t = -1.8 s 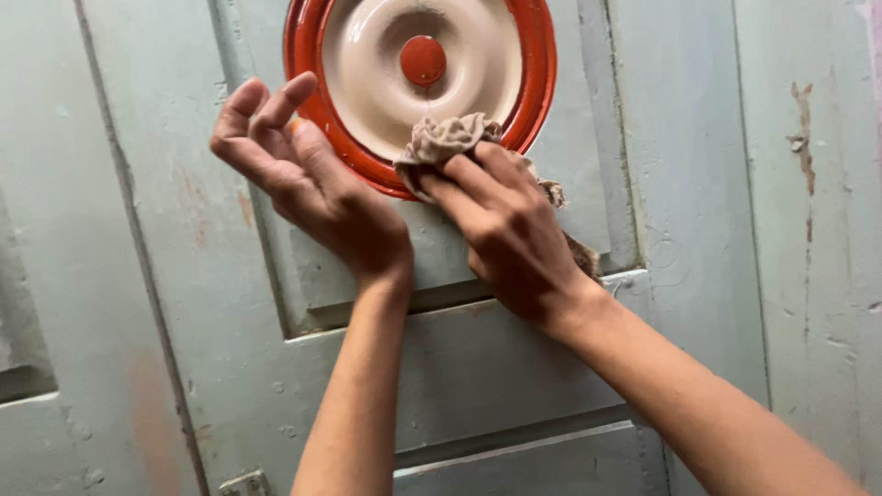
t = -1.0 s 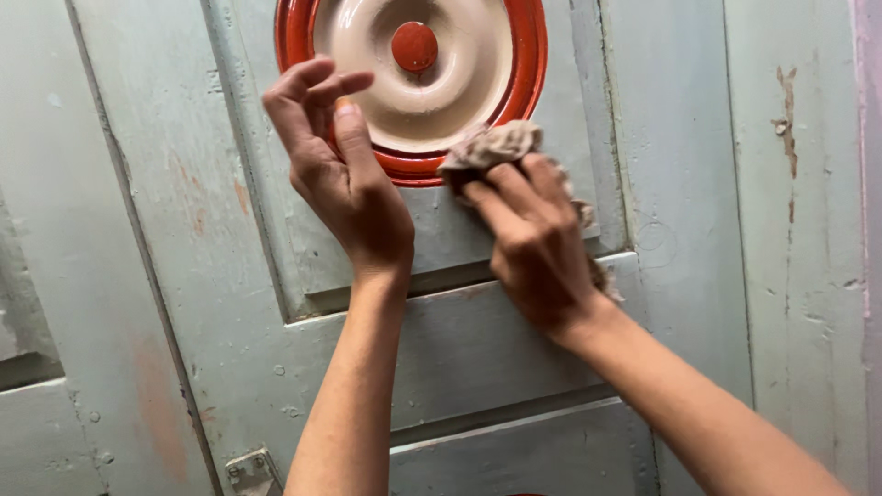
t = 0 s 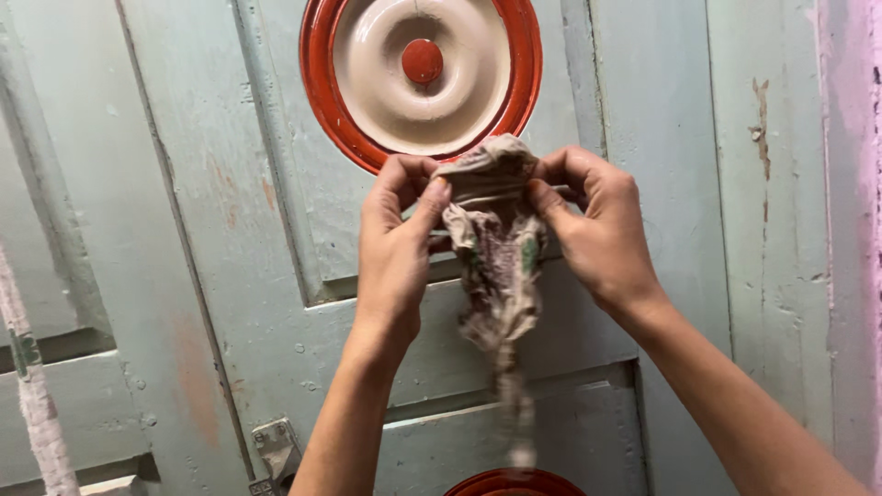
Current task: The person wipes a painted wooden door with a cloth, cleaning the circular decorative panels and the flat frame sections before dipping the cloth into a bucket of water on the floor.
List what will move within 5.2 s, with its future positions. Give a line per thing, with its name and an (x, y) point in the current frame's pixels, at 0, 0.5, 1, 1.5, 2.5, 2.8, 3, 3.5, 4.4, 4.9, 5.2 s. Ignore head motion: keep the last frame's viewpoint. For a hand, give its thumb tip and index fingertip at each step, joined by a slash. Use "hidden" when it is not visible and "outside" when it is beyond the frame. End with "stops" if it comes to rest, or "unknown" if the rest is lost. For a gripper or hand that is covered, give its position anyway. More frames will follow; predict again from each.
beige patterned cloth rag: (493, 241) (508, 268) (486, 286) (429, 196) (387, 175) (351, 122) (351, 111) (381, 166) (441, 4) (493, 75) (486, 76)
left hand: (443, 183)/(444, 183) (448, 211)/(461, 212) (441, 258)/(432, 252) (380, 162)/(371, 158) (388, 196)/(385, 142) (347, 135)/(329, 73) (345, 123)/(321, 55) (386, 175)/(343, 112) outside (502, 121)/(525, 73) (502, 127)/(522, 64)
right hand: (528, 182)/(526, 190) (546, 182)/(545, 190) (522, 219)/(517, 214) (446, 173)/(463, 167) (461, 189)/(461, 144) (445, 185)/(444, 140) (443, 185)/(446, 139) (451, 181)/(449, 134) (488, 156)/(508, 81) (526, 147)/(551, 75) (521, 144)/(540, 76)

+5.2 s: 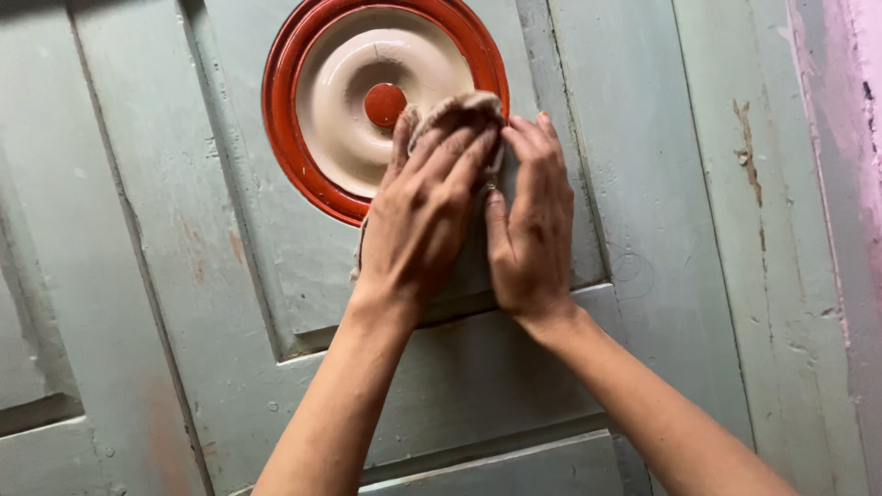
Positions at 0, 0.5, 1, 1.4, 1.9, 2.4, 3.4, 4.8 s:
beige patterned cloth rag: (452, 131) (403, 91) (338, 109) (350, 191) (436, 210) (452, 143) (343, 126) (430, 171)
left hand: (473, 179)/(488, 117) (398, 78)/(414, 33) (331, 120)/(325, 67) (356, 199)/(346, 163) (454, 215)/(452, 169) (467, 189)/(473, 117) (360, 133)/(367, 84) (448, 166)/(428, 106)
right hand: (497, 195)/(508, 127) (491, 202)/(500, 130) (493, 205)/(500, 131) (496, 208)/(506, 132) (494, 207)/(508, 133) (495, 207)/(502, 134) (476, 218)/(464, 151) (492, 209)/(478, 147)

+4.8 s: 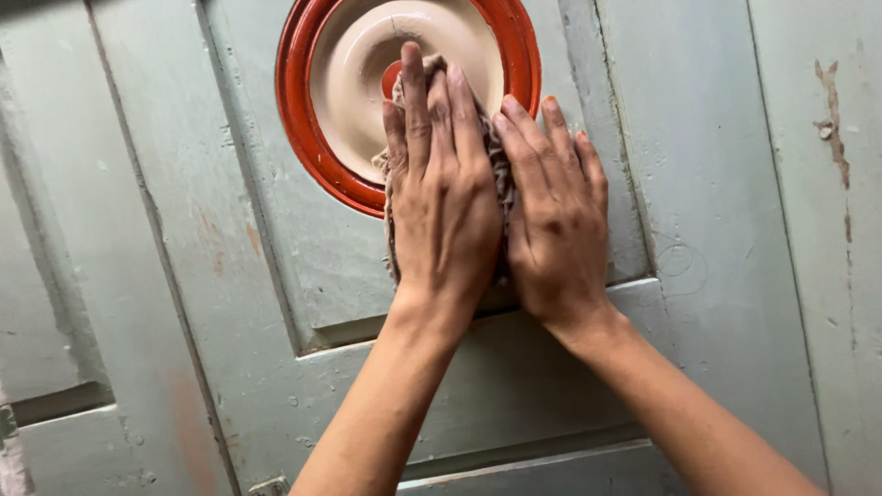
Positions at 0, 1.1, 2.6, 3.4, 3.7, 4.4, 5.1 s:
beige patterned cloth rag: (448, 145) (427, 163) (353, 128) (466, 119) (480, 69) (493, 89) (515, 137)
left hand: (468, 138)/(445, 68) (448, 204)/(473, 143) (383, 135)/(333, 75) (520, 147)/(504, 70) (525, 68)/outside (544, 119)/(547, 28) (556, 184)/(574, 91)
right hand: (519, 187)/(503, 115) (510, 192)/(504, 114) (485, 206)/(521, 111) (533, 192)/(565, 102) (530, 194)/(581, 101) (570, 193)/(599, 106) (582, 203)/(612, 118)

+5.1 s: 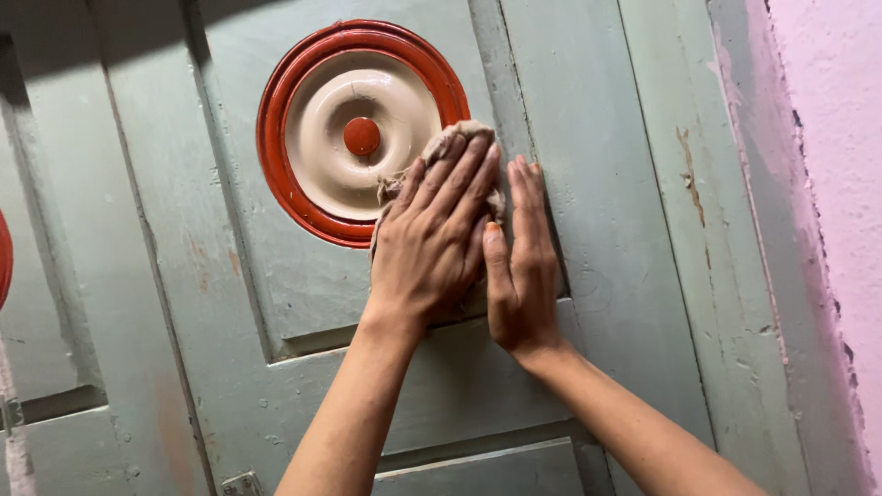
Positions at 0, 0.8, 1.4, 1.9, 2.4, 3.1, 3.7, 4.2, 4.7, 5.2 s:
beige patterned cloth rag: (448, 179) (393, 52) (278, 29) outside outside (270, 29) (347, 16) (409, 6) (290, 38) (294, 58)
left hand: (480, 214)/(488, 147) (419, 26)/outside outside outside outside outside unknown
right hand: (495, 228)/(518, 166) (430, 165)/(444, 98) (392, 112)/(412, 35) (388, 127)/(409, 50) (400, 120)/(418, 47) (400, 124)/(417, 48) (393, 134)/(417, 58) (396, 123)/(425, 51) (402, 129)/(424, 53) (403, 125)/(430, 50)

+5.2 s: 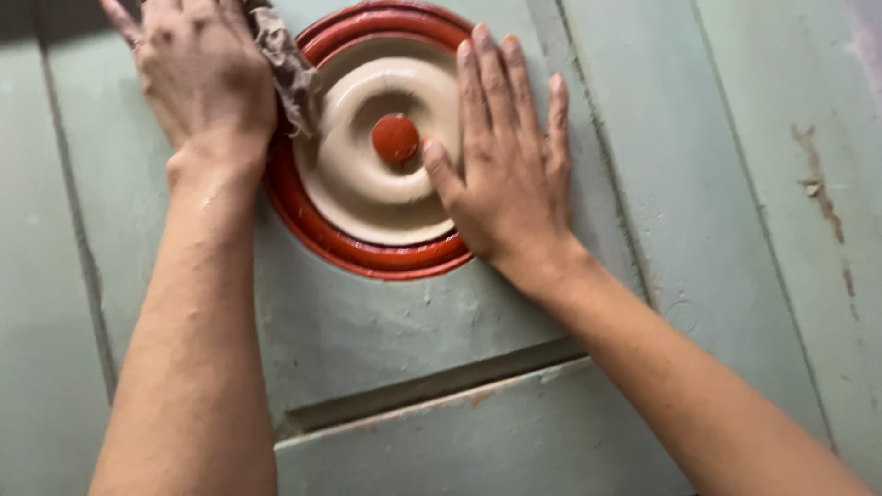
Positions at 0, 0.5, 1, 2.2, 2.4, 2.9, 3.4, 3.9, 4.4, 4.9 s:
beige patterned cloth rag: (276, 62) (292, 114) (253, 118) (243, 159) (241, 163) (243, 181) (340, 203) (344, 242) (269, 184) (349, 240)
left hand: outside/(215, 1) (236, 59)/(235, 79) (248, 106)/(178, 46) (260, 160)/(181, 95) (261, 167)/(180, 99) (265, 186)/(185, 118) (373, 206)/(303, 139) (366, 249)/(323, 164) (294, 183)/(224, 104) (363, 240)/(334, 172)
right hand: (429, 145)/(470, 41) (433, 143)/(475, 56) (438, 163)/(479, 77) (456, 191)/(481, 104) (455, 194)/(480, 107) (450, 200)/(477, 112) (458, 199)/(483, 108) (469, 203)/(496, 109) (468, 200)/(508, 102) (567, 188)/(567, 96)

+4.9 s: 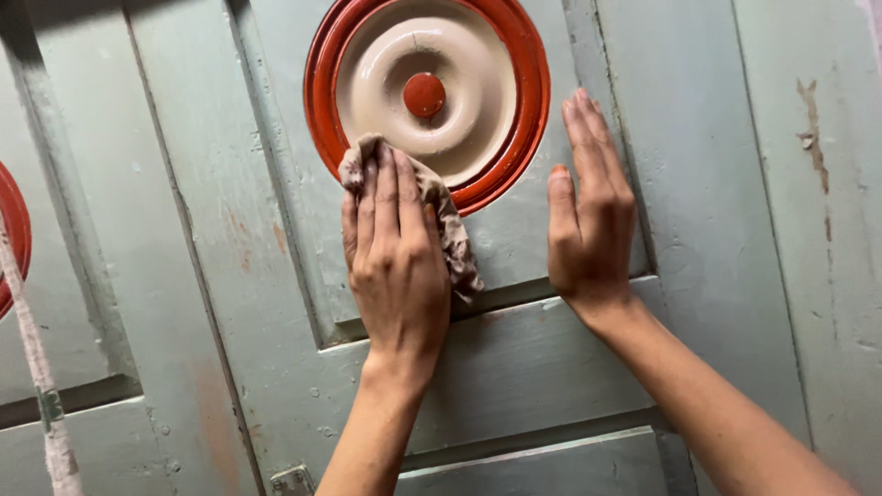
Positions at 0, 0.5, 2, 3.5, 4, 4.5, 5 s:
beige patterned cloth rag: (411, 204) (498, 181) outside hidden outside outside (588, 47)
left hand: (420, 205)/(400, 156) (525, 192)/(508, 132) outside unknown
right hand: (565, 173)/(572, 101) (575, 174)/(575, 101) (623, 120)/(627, 49) (647, 114)/(645, 47) (649, 118)/(647, 51) (651, 116)/(647, 49) (670, 133)/(660, 64)

